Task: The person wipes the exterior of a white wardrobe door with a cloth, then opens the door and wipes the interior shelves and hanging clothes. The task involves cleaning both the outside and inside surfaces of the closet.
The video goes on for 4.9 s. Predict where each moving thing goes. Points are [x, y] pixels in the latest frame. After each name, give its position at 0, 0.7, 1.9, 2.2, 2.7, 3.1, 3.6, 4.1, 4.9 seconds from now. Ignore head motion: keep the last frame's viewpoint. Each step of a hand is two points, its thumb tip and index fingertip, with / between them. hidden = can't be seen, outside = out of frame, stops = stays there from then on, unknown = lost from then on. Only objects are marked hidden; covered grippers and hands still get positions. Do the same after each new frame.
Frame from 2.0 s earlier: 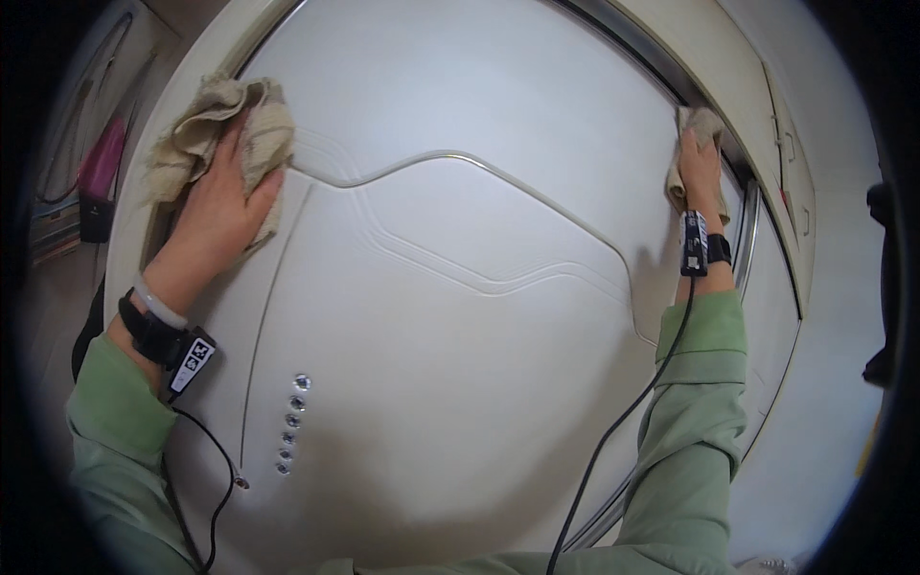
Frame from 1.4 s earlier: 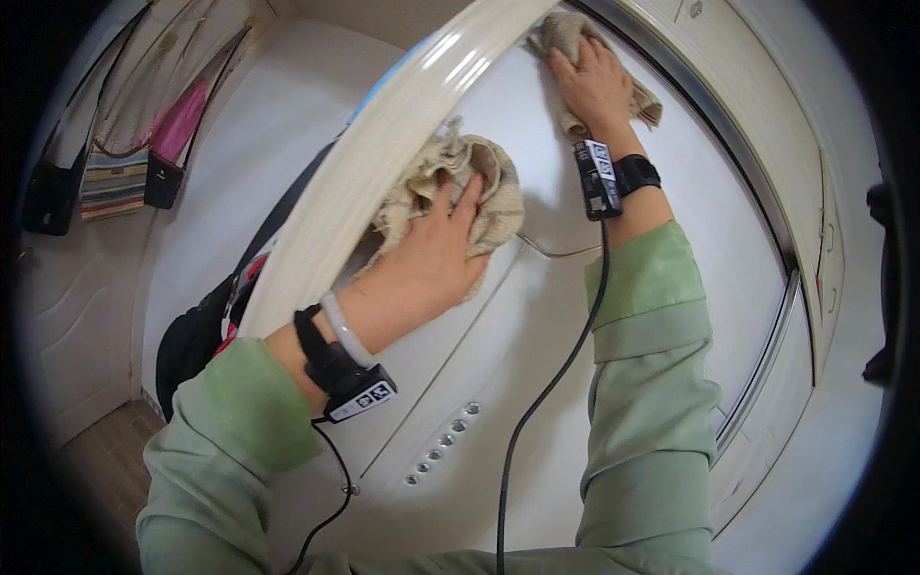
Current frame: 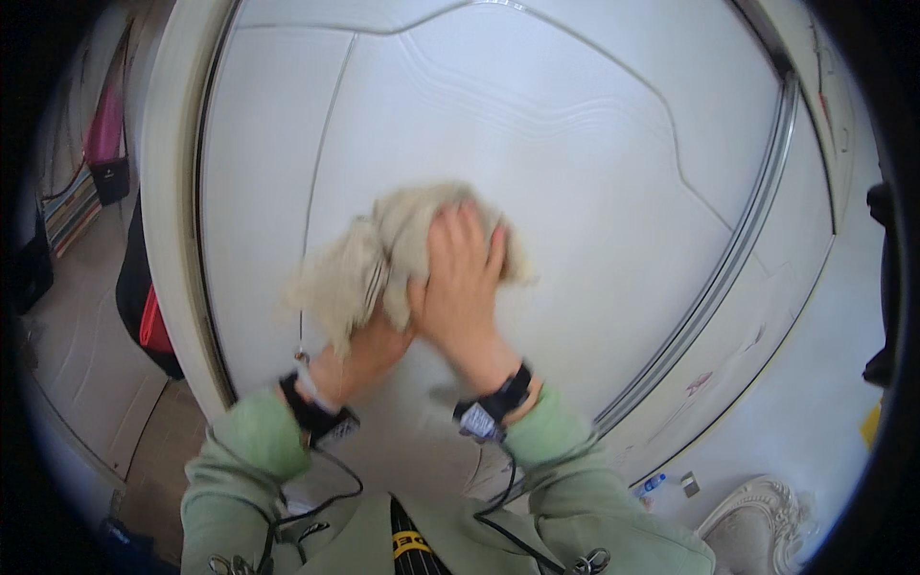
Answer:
cream cleaning cloth: [339, 282] [400, 382] [545, 347] [522, 363] [397, 393] [438, 255] [437, 227] [390, 395] [481, 404]
beige striped cleaning cloth: [438, 230] [482, 368] [628, 377] [656, 383] [626, 373] [629, 375] [629, 376] [629, 374] [566, 391]
left hand: [418, 298]/[405, 242] [454, 389]/[455, 354] [562, 376]/[586, 336] [556, 381]/[553, 344] [439, 397]/[405, 366] [491, 300]/[469, 249] [460, 204]/[400, 152] [434, 393]/[387, 364] [519, 417]/[526, 381]
right hand: [414, 266]/[431, 205] [450, 382]/[480, 349] [602, 379]/[630, 368] [639, 377]/[658, 376] [601, 380]/[624, 360] [604, 382]/[631, 362] [606, 383]/[628, 363] [600, 383]/[638, 368] [537, 418]/[548, 392]

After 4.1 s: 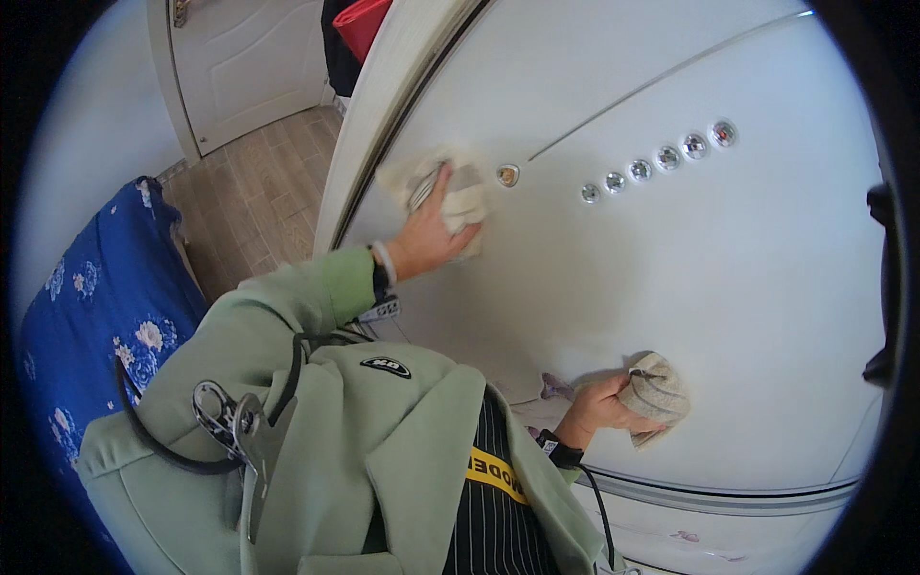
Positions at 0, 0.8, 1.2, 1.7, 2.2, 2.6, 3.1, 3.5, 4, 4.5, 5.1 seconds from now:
cream cleaning cloth: [436, 194] [507, 267] [464, 246] [430, 200] [415, 179] [424, 190] [443, 240] [457, 322] [392, 249] [511, 166] [720, 26]
beige striped cleaning cloth: [655, 392] [593, 339] [647, 455] [673, 503] [580, 503] [553, 412] [714, 497] [539, 388] [718, 444] [724, 449] [713, 446]
left hand: [477, 228]/[458, 165] [530, 316]/[569, 287] [493, 306]/[528, 271] [458, 247]/[488, 240] [449, 236]/[466, 203] [457, 237]/[468, 198] [470, 298]/[500, 273] [493, 363]/[519, 333] [433, 226]/[389, 212] [563, 274]/[554, 175] [741, 141]/outside
right hand: [625, 373]/[667, 396] [544, 338]/[577, 321] [614, 432]/[658, 449] [672, 487]/[681, 512] [588, 494]/[586, 504] [520, 429]/[536, 426] [721, 475]/[738, 494] [531, 413]/[540, 406] [703, 434]/[721, 434] [708, 441]/[728, 440] [697, 441]/[714, 438]

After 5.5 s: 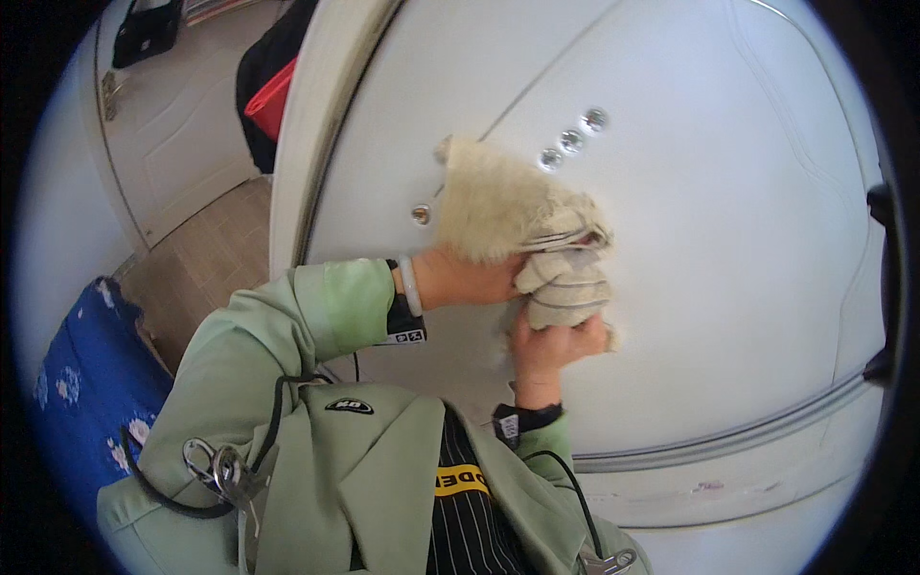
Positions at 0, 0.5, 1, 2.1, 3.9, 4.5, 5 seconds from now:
cream cleaning cloth: [510, 208] [410, 227] [395, 211] [409, 289] [369, 275] [411, 244] [480, 244]
beige striped cleaning cloth: [565, 292] [759, 374] [731, 402] [540, 437] [665, 360] [572, 346] [571, 282]
left hand: [529, 277]/[557, 234] [442, 263]/[450, 222] [419, 241]/[428, 205] [425, 319]/[441, 290] [397, 288]/[398, 273] [444, 321]/[445, 280] [498, 305]/[517, 268]
right hand: [539, 300]/[558, 293] [731, 366]/[756, 373] [722, 387]/[743, 399] [557, 430]/[550, 430] [643, 363]/[665, 369] [557, 351]/[583, 339] [534, 313]/[560, 290]

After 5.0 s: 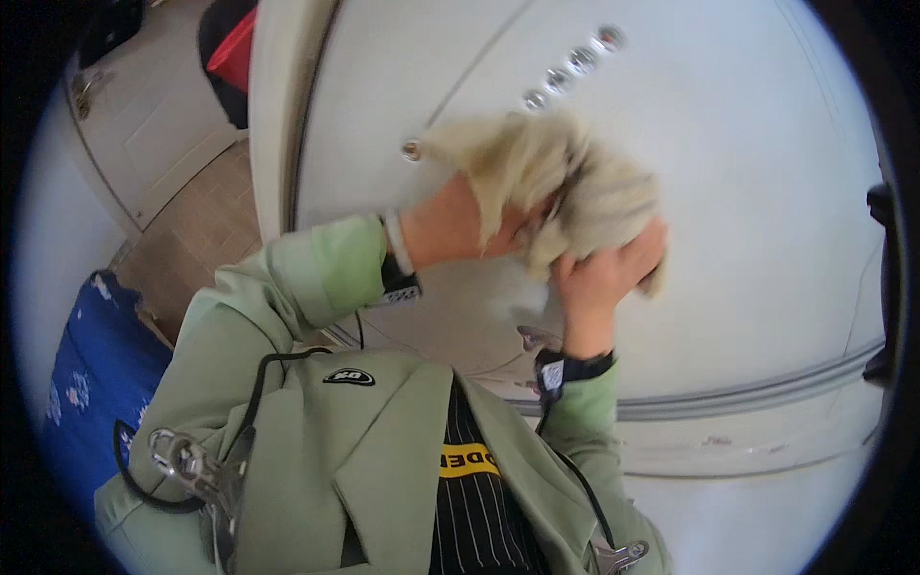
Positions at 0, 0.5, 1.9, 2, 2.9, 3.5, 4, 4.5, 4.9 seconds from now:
cream cleaning cloth: [506, 161] [452, 176] outside outside [484, 164] [449, 142] [500, 237] [494, 198] [479, 198]
beige striped cleaning cloth: [607, 208] [537, 215] outside [704, 42] [677, 359] [753, 299] [630, 382] [571, 326] [597, 368]
left hand: [526, 230]/[548, 189] [498, 226]/[521, 187] [494, 24]/outside [574, 95]/[602, 34] [514, 204]/[528, 157] [486, 174]/[493, 122] [519, 243]/[530, 206] [504, 208]/[516, 175] [492, 207]/[492, 172]
right hand: [566, 241]/[595, 216] [510, 231]/[548, 190] [536, 17]/outside [630, 84]/[691, 54] [664, 344]/[692, 354] [720, 309]/[752, 313] [619, 353]/[627, 356] [564, 341]/[588, 329] [581, 366]/[603, 368]

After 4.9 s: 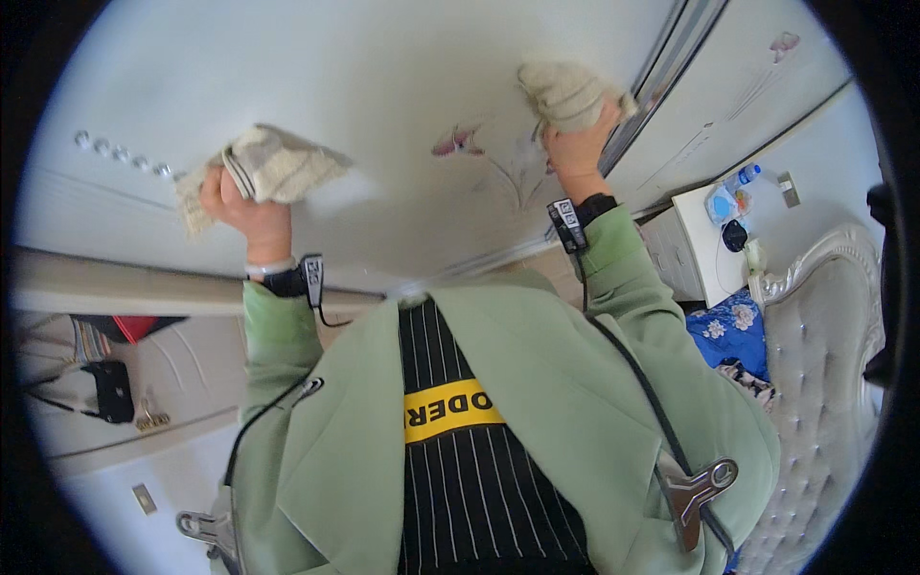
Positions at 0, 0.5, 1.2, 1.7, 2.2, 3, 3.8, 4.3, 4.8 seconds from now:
cream cleaning cloth: [266, 168] [370, 383] [434, 328] [458, 333] [480, 334] stops
beige striped cleaning cloth: [572, 95] [594, 280] [556, 305] [590, 254] [592, 184] [552, 183] [581, 123] [442, 210] [376, 97]
left hand: [281, 155]/[245, 153] [371, 372]/[365, 366] [426, 336]/[420, 328] [445, 329]/[437, 320] [480, 332]/[469, 326] stops
right hand: [557, 109]/[576, 88] [585, 293]/[586, 292] [561, 318]/[564, 309] [591, 260]/[591, 246] [590, 175]/[621, 151] [550, 185]/[575, 173] [563, 122]/[587, 105] [446, 226]/[449, 213] [358, 125]/[354, 101]

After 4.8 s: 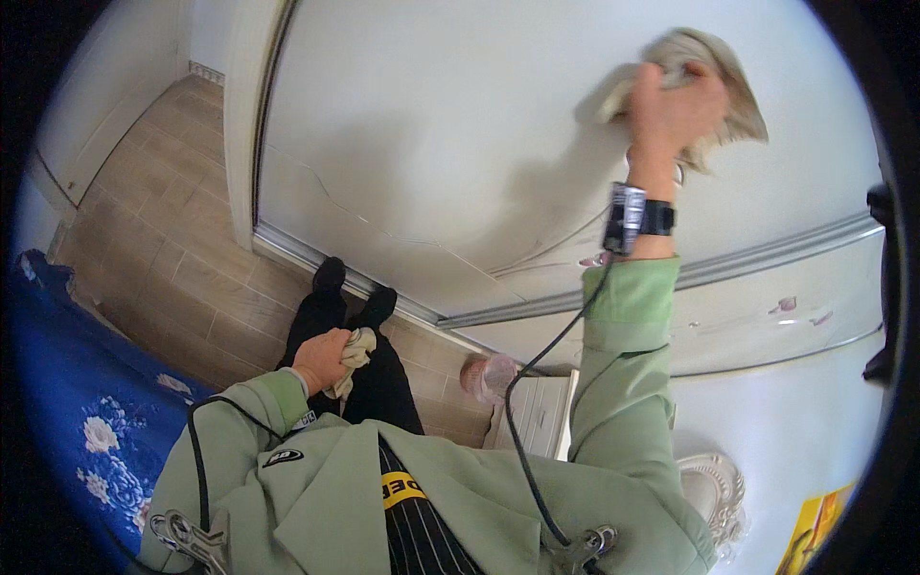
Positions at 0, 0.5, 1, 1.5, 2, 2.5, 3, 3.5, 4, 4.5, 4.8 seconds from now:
cream cleaning cloth: [354, 356] [341, 352] [336, 349] [344, 346] [272, 181] [447, 38] [301, 90] [337, 102] [333, 87] [332, 74] [332, 100]
beige striped cleaning cloth: [697, 89] [505, 160] [560, 131] [753, 195] [714, 193] [715, 201] [723, 211] stops
left hand: [356, 357]/[347, 344] [342, 352]/[332, 337] [340, 350]/[328, 333] [348, 343]/[334, 326] [265, 168]/[272, 160] [428, 73]/[426, 33] [345, 99]/[321, 80] [342, 131]/[340, 89] [343, 116]/[332, 71] [344, 108]/[334, 61] [358, 119]/[360, 74]
right hand: [645, 71]/[675, 67] [511, 182]/[506, 176] [540, 177]/[533, 160] [727, 180]/[745, 177] [700, 182]/[719, 181] [706, 190]/[726, 194] [713, 197]/[735, 206] [713, 202]/[734, 213] stops

